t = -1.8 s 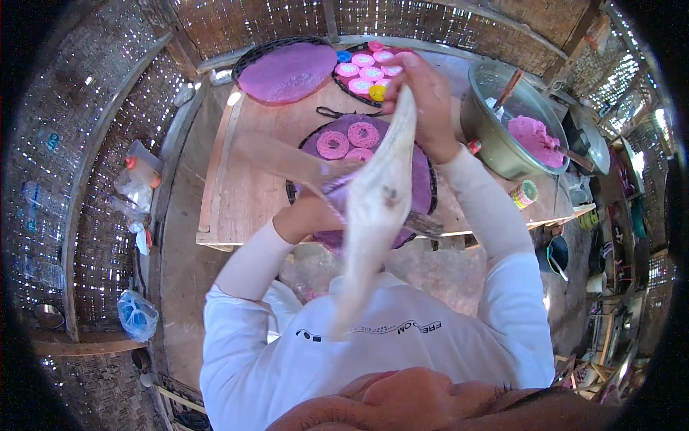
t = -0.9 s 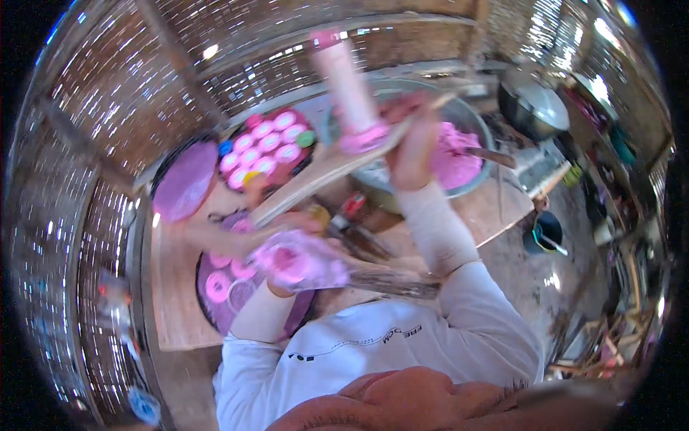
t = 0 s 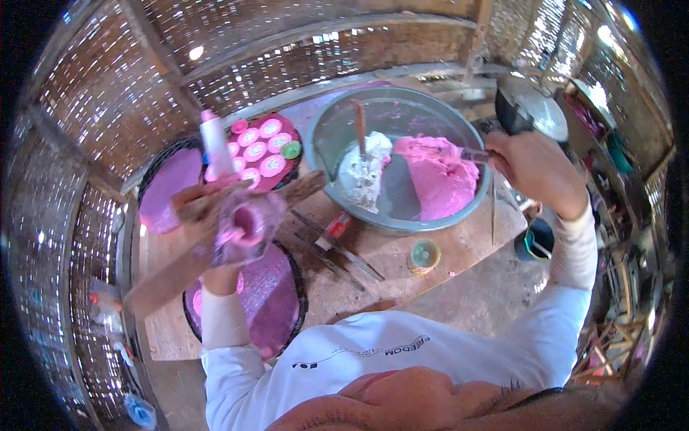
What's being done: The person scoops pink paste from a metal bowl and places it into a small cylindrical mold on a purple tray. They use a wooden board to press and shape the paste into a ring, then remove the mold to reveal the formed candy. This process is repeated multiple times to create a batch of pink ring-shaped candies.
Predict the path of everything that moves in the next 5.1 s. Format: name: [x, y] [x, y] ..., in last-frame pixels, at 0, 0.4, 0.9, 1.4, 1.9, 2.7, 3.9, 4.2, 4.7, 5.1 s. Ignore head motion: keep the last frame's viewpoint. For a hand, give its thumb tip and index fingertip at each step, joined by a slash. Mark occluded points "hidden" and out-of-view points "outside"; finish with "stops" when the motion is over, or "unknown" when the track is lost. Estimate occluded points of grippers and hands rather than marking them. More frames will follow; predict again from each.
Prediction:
white plunger with wooden handle: [221, 172] [217, 174] [200, 187] [183, 186] [189, 191] [193, 190] [258, 248] [222, 297] [227, 299] [191, 268]
brass press barrel with wooden handle: [243, 227] [258, 215] [244, 226] [221, 203] [230, 197] [239, 250] [201, 298] [207, 327] [240, 320] [175, 316]
pink-coated dough knife: [458, 154] [327, 193] [310, 231] [267, 243] [271, 243] [320, 233] [463, 192] stops
left hand: [253, 213]/[239, 188] [281, 208]/[244, 188] [258, 210]/[224, 198] [232, 199]/[217, 187] [227, 195]/[214, 181] [228, 210]/[208, 214] [211, 293]/[190, 282] [225, 323]/[203, 308] [253, 319]/[236, 305] [104, 314]/[103, 269]
right hand: [493, 163]/[495, 155] [395, 186]/[391, 174] [374, 204]/[372, 194] [352, 242]/[338, 220] [317, 261]/[314, 243] [375, 229]/[365, 219] [257, 244]/[247, 214] [231, 328]/[197, 238] [243, 326]/[235, 295] [202, 273]/[218, 286]

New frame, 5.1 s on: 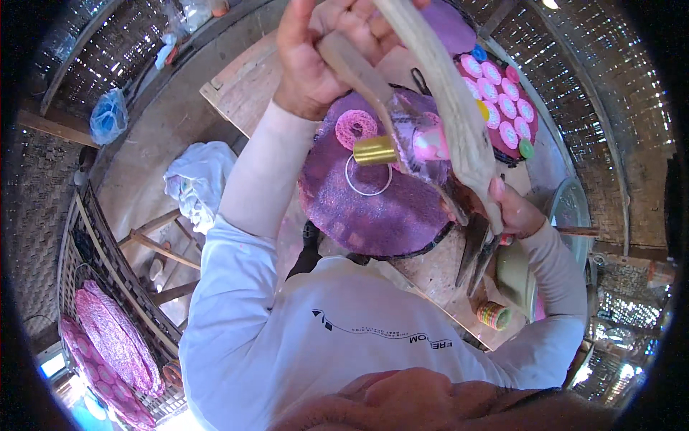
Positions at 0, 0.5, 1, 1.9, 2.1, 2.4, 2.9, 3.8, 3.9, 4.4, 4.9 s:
white plunger with wooden handle: [461, 135] [405, 150] [405, 155] [398, 149] [442, 137] [396, 104] [235, 138] [346, 121] [377, 113] [334, 157] [346, 147]
brass press barrel with wooden handle: [401, 147] [371, 163] [376, 168] [374, 172] [409, 154] [356, 125] [247, 177] [305, 155] [318, 144] [308, 171] [320, 165]
thin white ring mold: [368, 173] [368, 173] [368, 173] [368, 173] [368, 173] [368, 173] [368, 173] [321, 176] stops
left hand: outside [311, 63]/[327, 71] [314, 75]/[326, 88] [298, 72]/[324, 78] [332, 104]/[377, 77] [395, 150]/[392, 110] [269, 163]/[253, 144] [326, 165]/[313, 122] [294, 162]/[301, 97] [212, 99]/[223, 124] [234, 102]/[241, 127]
right hand: [491, 174]/[444, 174] [433, 168]/[413, 190] [435, 173]/[424, 204] [430, 166]/[435, 203] [465, 162]/[449, 193] [434, 152]/[410, 147] [371, 193]/[378, 134] [410, 167]/[371, 160] [422, 175]/[386, 177] [363, 164]/[379, 190] [374, 156]/[405, 177]

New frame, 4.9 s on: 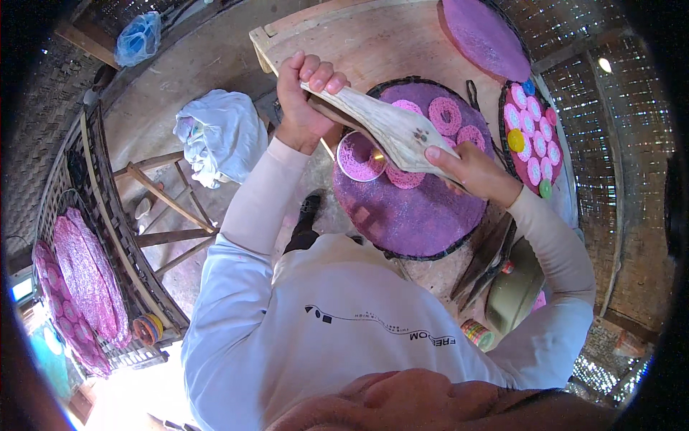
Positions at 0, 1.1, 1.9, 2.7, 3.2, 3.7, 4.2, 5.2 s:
white plunger with wooden handle: [404, 136] [343, 91] [276, 95] [297, 91] [279, 88] [254, 103] [378, 151] [554, 320]
brass press barrel with wooden handle: [371, 145] [322, 125] [276, 128] [297, 123] [285, 121] [271, 133] [352, 172] [510, 263]
thin white ring mold: [361, 156] [361, 156] [362, 156] [365, 139] [367, 138] [383, 211] [377, 202] [377, 202]
left hand: [299, 52]/[299, 80] [363, 127]/[358, 97] [304, 126]/[300, 112] [326, 118]/[319, 112] [311, 116]/[307, 103] [293, 121]/[288, 112] [388, 159]/[393, 139] [486, 270]/[515, 261]
right hand: [426, 154]/[443, 183] [404, 150]/[395, 131] [379, 175]/[390, 140] [374, 118]/[385, 98] [378, 118]/[381, 109] [409, 197]/[414, 197] [494, 229]/[519, 193] [548, 318]/[565, 309]

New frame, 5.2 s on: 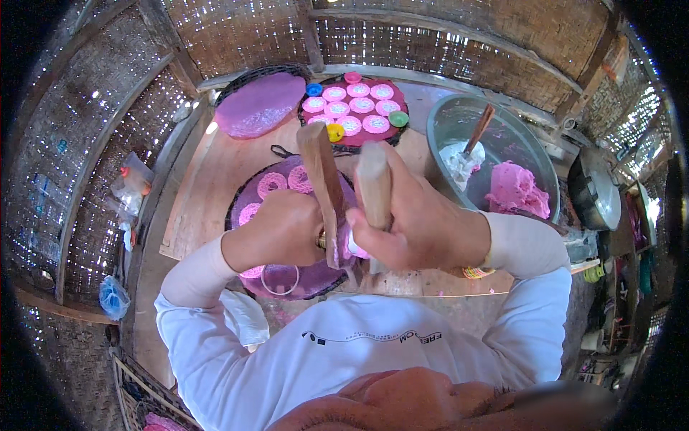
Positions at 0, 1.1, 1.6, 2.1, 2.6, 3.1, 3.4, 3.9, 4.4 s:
white plunger with wooden handle: [372, 210] [385, 120] [364, 132] [361, 168] [373, 182] [360, 196] [355, 209] [318, 95] [295, 113]
brass press barrel with wooden handle: [335, 221] [318, 215] [331, 208] [251, 168] [281, 211] [266, 161] [290, 150] [301, 146] [330, 137]
pink-coated dough knife: hidden [517, 214] [537, 175] [469, 175] [435, 163] [443, 181] [447, 188] [501, 90] [365, 145]
left hand: [323, 246]/[335, 216] [355, 178]/[333, 159] [348, 173]/[337, 158] [292, 178]/[283, 157] [308, 173]/[318, 161] [255, 167]/[273, 140] [273, 154]/[295, 139] [325, 142]/[305, 118] [345, 123]/[325, 104]
right hand: [359, 219]/[363, 193] [530, 213]/[532, 215] [554, 194]/[558, 189] [505, 190]/[496, 171] [477, 167]/[460, 153] [484, 174]/[459, 163] [482, 169]/[457, 168] [511, 143]/[509, 114] [380, 200]/[380, 165]

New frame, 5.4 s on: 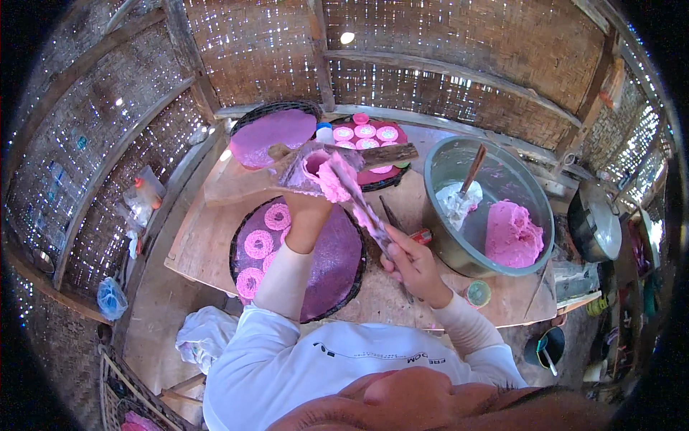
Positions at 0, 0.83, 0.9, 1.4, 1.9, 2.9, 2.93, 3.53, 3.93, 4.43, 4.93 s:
white plunger with wooden handle: [282, 156] [295, 138] [299, 138] [314, 142] [308, 137] [392, 224] [390, 217] [277, 256] [264, 230] [261, 268] [266, 281]
brass press barrel with wooden handle: [315, 170] [333, 167] [334, 179] [356, 183] [345, 158] [244, 196] [249, 207] [282, 286] [246, 261] [257, 291] [260, 302]
pink-coated dough knife: [363, 211] [391, 218] [411, 201] [382, 199] [391, 209] [536, 255] stops
left hand: [327, 167]/[325, 154] [334, 154]/[312, 149] [334, 156]/[312, 153] [349, 173]/[344, 163] [341, 148]/[320, 142] [270, 193]/[270, 180] [272, 203]/[270, 192] [300, 299]/[284, 269] [253, 278]/[246, 245] [185, 260]/[195, 260] [189, 276]/[199, 285]
right hand: [391, 250]/[381, 226] [439, 245]/[424, 220] [455, 232]/[437, 207] [427, 227]/[401, 196] [423, 241]/[417, 219] [418, 199]/[367, 203] [415, 196]/[371, 196] [288, 305]/[274, 227] [284, 253]/[283, 270] [292, 257]/[304, 284] [293, 275]/[320, 290]

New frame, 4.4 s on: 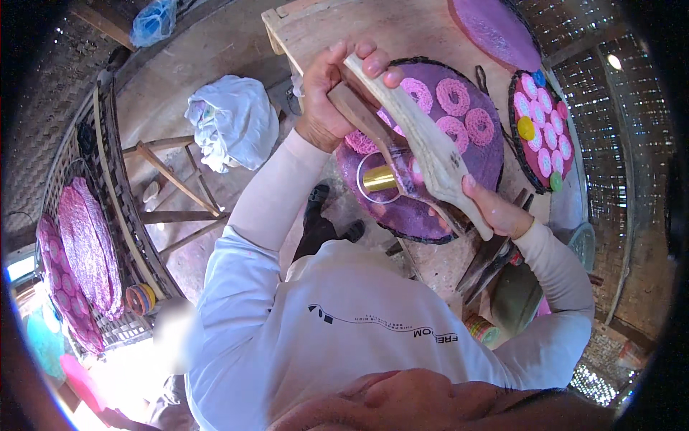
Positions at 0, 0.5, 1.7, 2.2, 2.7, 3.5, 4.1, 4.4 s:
white plunger with wooden handle: [433, 156] [414, 168] [443, 150] [337, 75] [302, 63] [458, 143] [577, 296] [576, 362]
brass press barrel with wooden handle: [396, 172] [380, 181] [412, 160] [329, 117] [306, 104] [426, 168] [502, 223] [514, 216]
thin white ring mold: [380, 178] [380, 178] [380, 178] [381, 177] [449, 172] [467, 196] hidden hidden
left hand: [336, 40]/[353, 55] [314, 62]/[318, 87] [321, 79]/[381, 59] [365, 118]/[361, 95] [338, 108]/[333, 86] [456, 168]/[472, 136] [481, 227]/[507, 217] [500, 248]/[520, 235]
right hand: [462, 175]/[432, 202] [437, 187]/[432, 215] [470, 182]/[473, 210] [385, 204]/[392, 144] [435, 197]/[470, 137] [562, 196]/[554, 176] [574, 279]/[612, 263] [601, 388]/[605, 390]

